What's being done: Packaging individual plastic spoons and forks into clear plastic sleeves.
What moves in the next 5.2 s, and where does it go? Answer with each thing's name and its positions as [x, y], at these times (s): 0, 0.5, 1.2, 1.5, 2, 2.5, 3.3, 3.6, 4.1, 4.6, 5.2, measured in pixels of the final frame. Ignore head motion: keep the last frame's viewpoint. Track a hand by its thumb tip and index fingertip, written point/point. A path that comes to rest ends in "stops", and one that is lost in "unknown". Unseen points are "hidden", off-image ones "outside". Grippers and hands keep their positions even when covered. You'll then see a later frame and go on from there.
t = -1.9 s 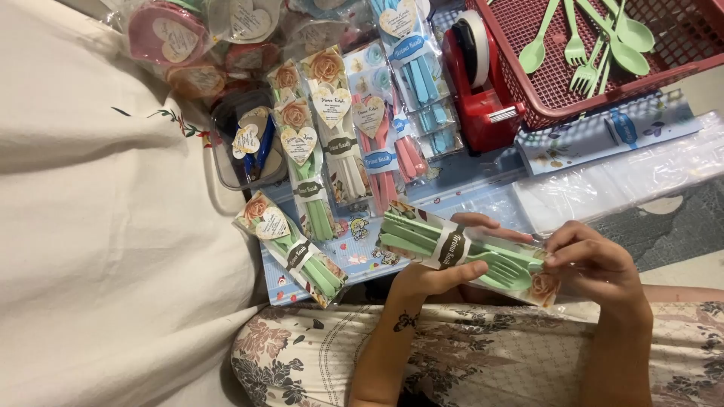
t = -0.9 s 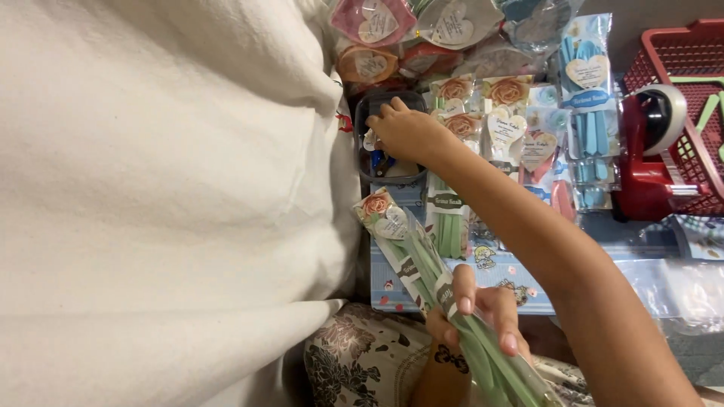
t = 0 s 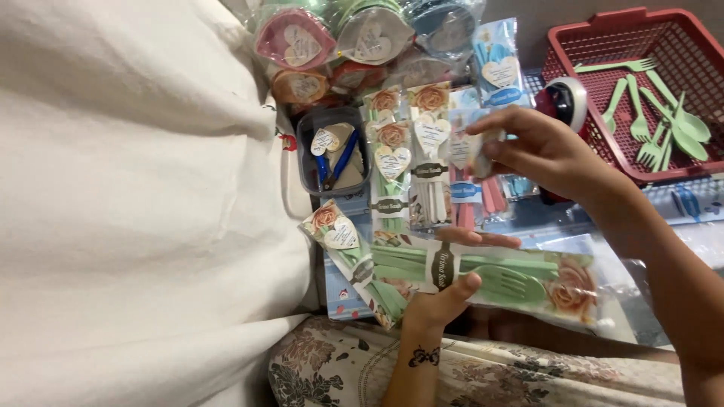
green cutlery pack with rose card: [486, 277] [517, 259] [562, 256] [565, 257] [549, 262] [541, 257] [537, 269] [534, 268] [537, 270] [625, 304] [634, 364]
heart-shaped paper tag: [480, 154] [672, 236] [611, 254] [608, 258] [601, 266] [590, 252] [571, 273] [562, 274] [573, 274] [669, 314] [629, 363]
left hand: [473, 275]/[480, 242] [536, 269]/[518, 249] [577, 263]/[560, 239] [583, 271]/[561, 239] [570, 270]/[556, 244] [567, 264]/[547, 238] [577, 292]/[541, 246] [575, 293]/[540, 249] [576, 295]/[542, 249] [474, 278]/[490, 250] [630, 379]/[637, 309]
right hand: [494, 152]/[470, 134] [688, 252]/[703, 216] [640, 262]/[635, 228] [630, 271]/[645, 224] [630, 280]/[626, 238] [628, 274]/[644, 230] [636, 301]/[616, 262] [619, 306]/[594, 268] [633, 300]/[619, 260] outside outside

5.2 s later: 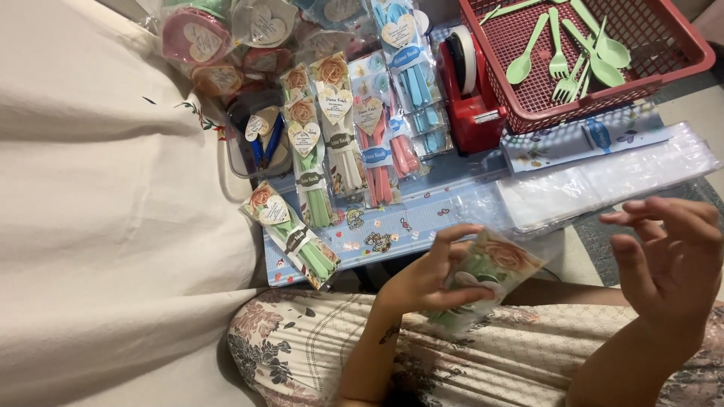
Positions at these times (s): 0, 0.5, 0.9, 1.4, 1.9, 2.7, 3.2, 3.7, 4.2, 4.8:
green cutlery pack with rose card: [481, 283] [485, 274] [489, 328] [466, 229] [464, 231] [460, 223] [456, 220] [444, 237] [445, 320] [483, 282]
left hand: [484, 297]/[479, 234] [481, 286]/[483, 260] [465, 364]/[488, 351] [459, 302]/[464, 290] [457, 281]/[456, 276] [468, 292]/[457, 271] [455, 276]/[457, 263] [444, 271]/[444, 280] [465, 260]/[470, 262] [483, 239]/[512, 235]
right hand: [624, 238]/[654, 204] [514, 278]/[514, 255] [533, 378]/[523, 362] [500, 311]/[515, 295] [510, 285]/[535, 266] [508, 268]/[503, 256] [496, 266]/[501, 249] [486, 290]/[486, 264] [509, 294]/[502, 263] [505, 254]/[502, 240]

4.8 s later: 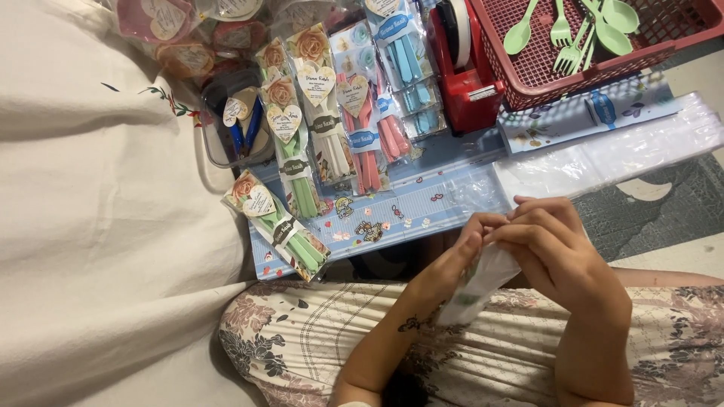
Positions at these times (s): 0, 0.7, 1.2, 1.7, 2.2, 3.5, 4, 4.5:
green cutlery pack with rose card: [477, 280] [468, 274] [444, 266] [434, 263] [437, 261] [433, 260] stops
piece of clear tape: hidden hidden hidden hidden hidden [474, 81] [480, 95] [478, 100]
left hand: [477, 234]/[508, 227] [473, 235]/[485, 217] [441, 217]/[445, 197] [431, 212]/[442, 197] stops
right hand: [501, 251]/[497, 235] [479, 233]/[475, 204] [497, 177]/[499, 117] [473, 121]/[456, 45] [486, 68]/[474, 50] [490, 95]/[485, 87] [493, 114]/[488, 104] [489, 120]/[483, 110]

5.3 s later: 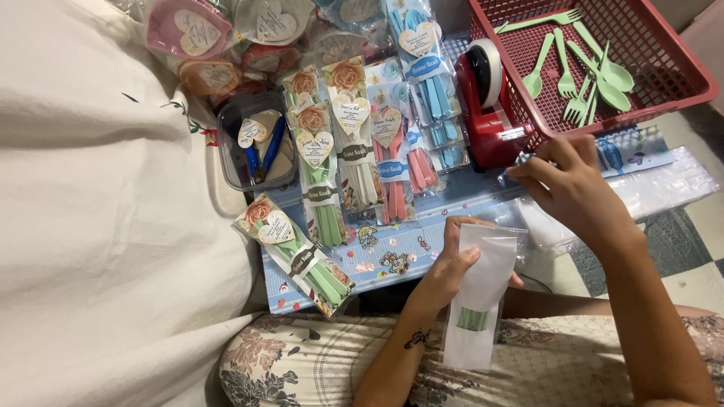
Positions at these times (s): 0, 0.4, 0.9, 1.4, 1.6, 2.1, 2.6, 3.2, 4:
piece of clear tape: [506, 176] [544, 198] [558, 211] [488, 254] [482, 250] [484, 249] [486, 252] hidden hidden
left hand: [480, 251]/[488, 234] [482, 249]/[486, 232] [485, 247]/[489, 230] [472, 245]/[470, 226] [465, 245]/[462, 227] [469, 247]/[463, 228] [471, 249]/[464, 229] [489, 259]/[480, 240] [481, 256]/[477, 236]
right hand: [520, 188]/[511, 175] [556, 206]/[555, 197] [575, 228]/[568, 214] [529, 269]/[537, 225] [522, 259]/[527, 221] [518, 256]/[509, 230] [509, 278]/[487, 256] [519, 251]/[504, 243] [522, 247]/[508, 231]

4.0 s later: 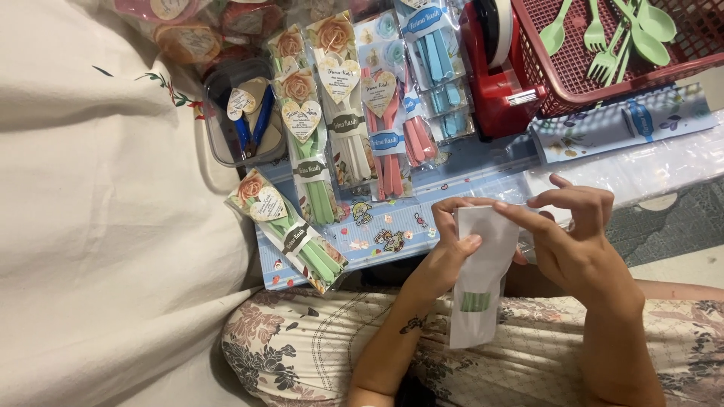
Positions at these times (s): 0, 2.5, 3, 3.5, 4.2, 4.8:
green cutlery pack with rose card: [481, 275] [300, 214] [301, 210] [303, 221] stops
right hand: [522, 225]/[505, 208] [329, 282]/[308, 232] [350, 268]/[326, 220] [495, 265]/[481, 191] [581, 257]/[566, 212] [554, 235]/[543, 213]

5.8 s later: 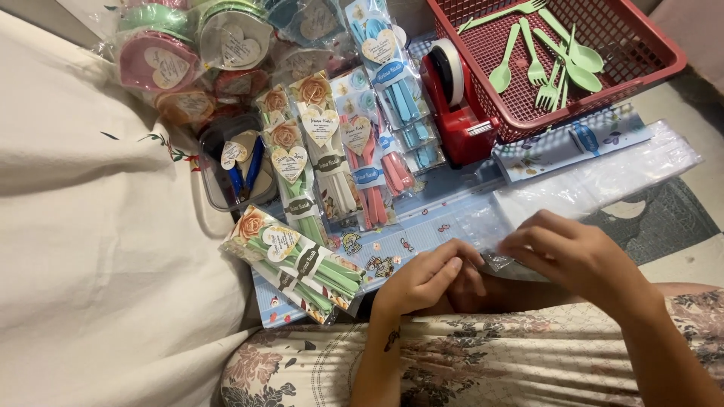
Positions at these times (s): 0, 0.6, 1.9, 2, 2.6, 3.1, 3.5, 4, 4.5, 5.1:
empty clear plastic sleeve: [498, 232] [453, 288] [470, 246] stops
left hand: [462, 263]/[483, 266] [399, 244]/[401, 198] [445, 253]/[436, 255] stops
right hand: [512, 259]/[506, 252] [510, 342]/[510, 327] [532, 204]/[527, 182] [511, 198]/[505, 172] [522, 193]/[513, 164] [536, 170]/[524, 151] [568, 165]/[567, 135] [576, 161]/[579, 140] [580, 155]/[581, 145] [585, 156]/[583, 148]

